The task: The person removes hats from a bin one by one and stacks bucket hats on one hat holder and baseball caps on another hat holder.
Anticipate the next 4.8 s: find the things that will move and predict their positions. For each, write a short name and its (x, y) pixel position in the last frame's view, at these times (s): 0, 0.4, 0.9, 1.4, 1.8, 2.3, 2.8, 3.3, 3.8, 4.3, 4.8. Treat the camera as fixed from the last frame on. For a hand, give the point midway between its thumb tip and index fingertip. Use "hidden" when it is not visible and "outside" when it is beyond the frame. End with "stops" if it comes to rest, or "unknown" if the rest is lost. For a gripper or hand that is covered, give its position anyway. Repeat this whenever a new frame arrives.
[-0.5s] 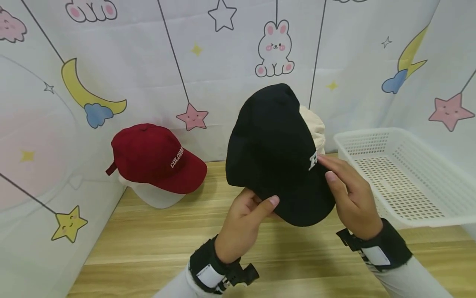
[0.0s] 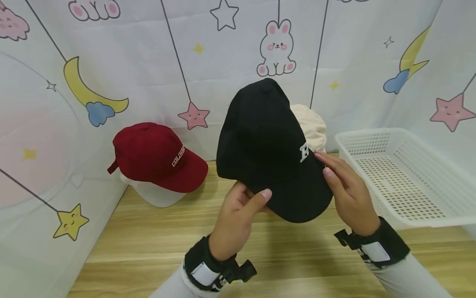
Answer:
black baseball cap with white R: (270, 149) (260, 147) (247, 139) (228, 129) (212, 120) (191, 103) (166, 91) (143, 91) (123, 93) (116, 100) (119, 112)
left hand: (264, 186) (255, 181) (242, 173) (223, 159) (213, 153) (197, 138) (165, 128) (136, 123) (123, 124) (119, 128) (123, 134)
right hand: (314, 163) (308, 161) (299, 151) (282, 144) (269, 137) (252, 122) (228, 110) (200, 104) (180, 104) (168, 110) (169, 116)

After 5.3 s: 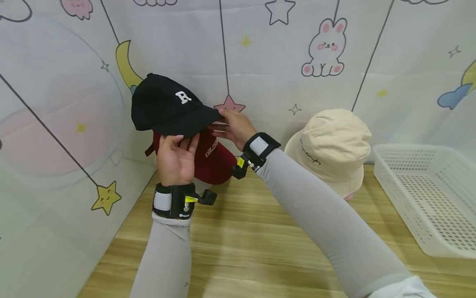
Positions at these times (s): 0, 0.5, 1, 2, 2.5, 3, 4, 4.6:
black baseball cap with white R: (170, 107) (178, 116) (189, 123) (193, 131) (193, 137) (193, 143) (193, 147) (194, 147)
left hand: (175, 129) (189, 138) (205, 145) (210, 147) (212, 154) (211, 161) (210, 167) (217, 169)
right hand: (213, 112) (222, 117) (233, 123) (235, 135) (236, 139) (234, 146) (233, 151) (235, 154)

